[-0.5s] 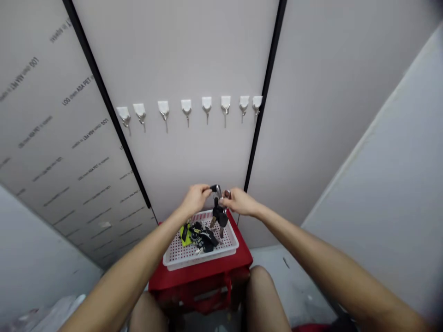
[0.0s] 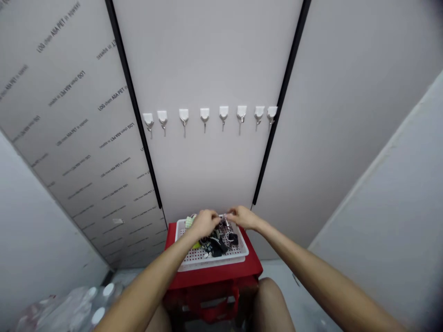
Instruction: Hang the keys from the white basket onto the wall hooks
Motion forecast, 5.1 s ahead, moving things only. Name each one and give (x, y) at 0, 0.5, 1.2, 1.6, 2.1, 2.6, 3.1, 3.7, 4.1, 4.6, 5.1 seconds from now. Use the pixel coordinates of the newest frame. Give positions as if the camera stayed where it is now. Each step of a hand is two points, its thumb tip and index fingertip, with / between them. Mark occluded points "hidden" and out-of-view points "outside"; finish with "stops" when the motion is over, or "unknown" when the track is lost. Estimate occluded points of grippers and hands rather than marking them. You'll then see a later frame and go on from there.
black and brass keys on long metal clip: (224, 224) hidden hidden hidden (220, 228) (218, 226) (212, 206) (264, 159) (274, 139) (264, 151) (264, 151)
black keys on silver clasp with large ring: (233, 238) (237, 247) stops
left hand: (221, 215)/(219, 222) (204, 149)/(212, 177) (186, 222)/(188, 216) (192, 219)/(194, 214) (213, 225)/(217, 218) (215, 216)/(216, 218) (211, 195)/(211, 197) (269, 139)/(269, 141) (269, 134)/(271, 131) (221, 209)/(226, 205) (206, 234)/(212, 229)
right hand: (225, 211)/(230, 216) (240, 150)/(234, 174) (200, 219)/(200, 222) (214, 222)/(213, 220) (229, 222)/(225, 221) (227, 224)/(223, 224) (222, 207)/(221, 208) (274, 130)/(276, 131) (280, 115)/(277, 118) (239, 202)/(235, 202) (220, 230)/(218, 230)

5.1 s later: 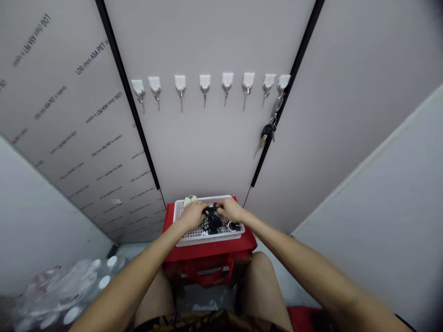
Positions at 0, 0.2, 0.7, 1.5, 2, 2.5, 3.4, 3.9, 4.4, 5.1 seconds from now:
wide black-headed keys on ring: (220, 208) (220, 208) (218, 208) (230, 175) (255, 121) (259, 113) (262, 110) stops
bunch of several black and silver keys: hidden hidden hidden hidden hidden hidden (205, 222) (219, 201) (227, 185) (220, 180)
left hand: (204, 214)/(210, 209) (202, 202)/(203, 198) (205, 199)/(209, 196) (226, 167)/(230, 165) (248, 132)/(254, 116) (245, 132)/(248, 121) (197, 223)/(204, 217) (214, 198)/(217, 194) (217, 181)/(222, 185) (221, 166)/(218, 164)
right hand: (218, 209)/(216, 210) (217, 199)/(215, 195) (221, 203)/(216, 204) (238, 166)/(235, 173) (264, 104)/(261, 107) (272, 101)/(268, 99) (211, 225)/(211, 227) (223, 192)/(223, 195) (230, 176)/(231, 179) (230, 175)/(225, 173)

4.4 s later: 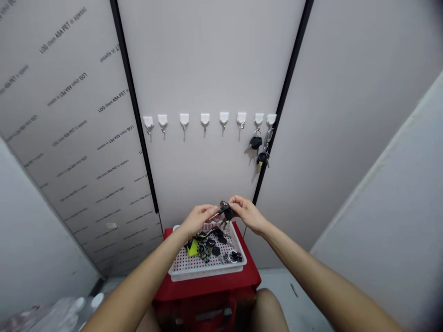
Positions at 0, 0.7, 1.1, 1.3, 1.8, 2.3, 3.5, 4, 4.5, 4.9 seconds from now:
bunch of several black and silver keys: (226, 212) (219, 207) (224, 199) (223, 203) (224, 193) (245, 133) (239, 140) stops
black keys on silver clasp with large ring: (234, 256) (234, 256) (234, 256) (234, 256) (234, 256) (234, 256) (234, 250) (230, 223) (223, 215) (227, 158)
left hand: (216, 209)/(221, 212) (220, 194)/(217, 192) (225, 194)/(226, 192) (225, 197)/(226, 199) (228, 185)/(228, 186) (241, 132)/(243, 127) (232, 259)/(235, 250) (226, 231)/(226, 226) (224, 204)/(229, 203) (222, 150)/(223, 142)
right hand: (228, 203)/(230, 207) (228, 203)/(224, 200) (229, 191)/(228, 193) (231, 195)/(231, 194) (233, 188)/(230, 187) (251, 125)/(252, 127) (237, 250)/(234, 250) (231, 217)/(235, 218) (228, 207)/(225, 209) (228, 142)/(225, 147)

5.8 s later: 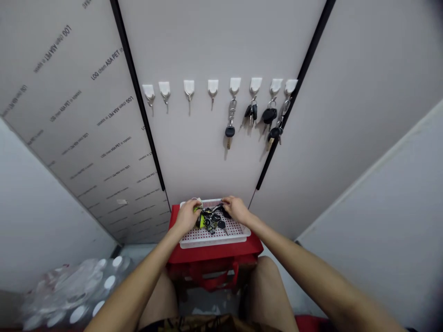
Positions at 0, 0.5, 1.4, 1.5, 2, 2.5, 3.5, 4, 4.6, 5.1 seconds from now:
pair of black oval keys on ring: (226, 213) (222, 208) (214, 169) (213, 163) (210, 109) (213, 119) stops
keychain with neon tag, charm and black strap: (201, 219) (201, 219) (201, 219) (201, 219) (201, 219) (201, 219) (219, 225) (230, 223) (210, 203) (193, 166)
left hand: (200, 211)/(203, 206) (199, 216)/(203, 210) (215, 165)/(217, 171) (215, 160)/(218, 164) (205, 106)/(210, 103) (188, 188)/(190, 183) unknown
right hand: (225, 207)/(221, 204) (225, 210)/(220, 201) (220, 167)/(216, 163) (220, 158)/(217, 157) (216, 95)/(211, 94) (216, 185)/(211, 182) (224, 209)/(221, 207) (228, 195)/(230, 186) (212, 158)/(219, 146) (181, 112)/(191, 96)

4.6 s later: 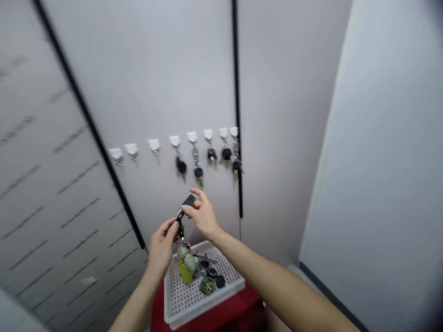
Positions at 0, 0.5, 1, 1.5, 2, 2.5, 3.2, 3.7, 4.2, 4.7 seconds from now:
keychain with neon tag, charm and black strap: (186, 256) (160, 219) (169, 203) (163, 205) stops
key bunch with round brass charm: (207, 285) (207, 285) (207, 285) (207, 285) (207, 285) (192, 277) (170, 260) (127, 189) (136, 187) (137, 188)
small black key set on ring: (220, 281) (220, 281) (220, 281) (220, 281) (220, 281) (220, 281) (220, 281) (220, 281) (220, 281) (209, 280)
left hand: (179, 224)/(180, 219) (152, 183)/(157, 184) (157, 175)/(162, 178) (161, 229)/(163, 219) (183, 279)/(185, 275) (176, 271)/(179, 263) (159, 240)/(164, 235) (121, 169)/(121, 166) (130, 183)/(129, 177) (196, 287)/(201, 273)
right hand: (181, 207)/(187, 191) (144, 171)/(152, 156) (148, 165)/(153, 150) (181, 231)/(179, 223) (201, 272)/(196, 266) (195, 267)/(196, 270) (159, 234)/(161, 236) (125, 163)/(124, 162) (136, 173)/(131, 168) (215, 291)/(213, 286)

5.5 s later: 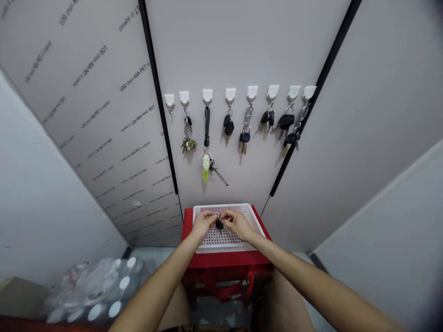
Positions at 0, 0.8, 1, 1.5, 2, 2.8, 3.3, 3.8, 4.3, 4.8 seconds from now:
keychain with neon tag, charm and black strap: (206, 161) (206, 161) (206, 161) (206, 161) (206, 161) (206, 161) (205, 159) (215, 170) (247, 221) (250, 213)
key bunch with round brass charm: (188, 138) (188, 138) (188, 138) (188, 138) (188, 138) (188, 138) (188, 134) (174, 99) (214, 149) (223, 235)
small black key set on ring: (219, 222) (178, 164) (173, 144) (170, 129) (173, 131) (173, 131) (171, 121) (157, 78) (203, 149) (213, 232)
left hand: (217, 216)/(217, 217) (179, 152)/(177, 145) (168, 131)/(168, 130) (167, 127)/(170, 119) (209, 171)/(196, 149) (228, 149)/(214, 123) (185, 132)/(183, 132) (165, 79)/(169, 87) (205, 142)/(207, 150) (222, 206)/(224, 202)
right hand: (224, 221)/(221, 222) (185, 151)/(183, 151) (174, 126)/(172, 126) (171, 114)/(166, 112) (224, 177)/(222, 153) (242, 143)/(237, 126) (202, 127)/(205, 136) (211, 135)/(218, 145) (242, 202)/(246, 208) (253, 140)/(251, 137)

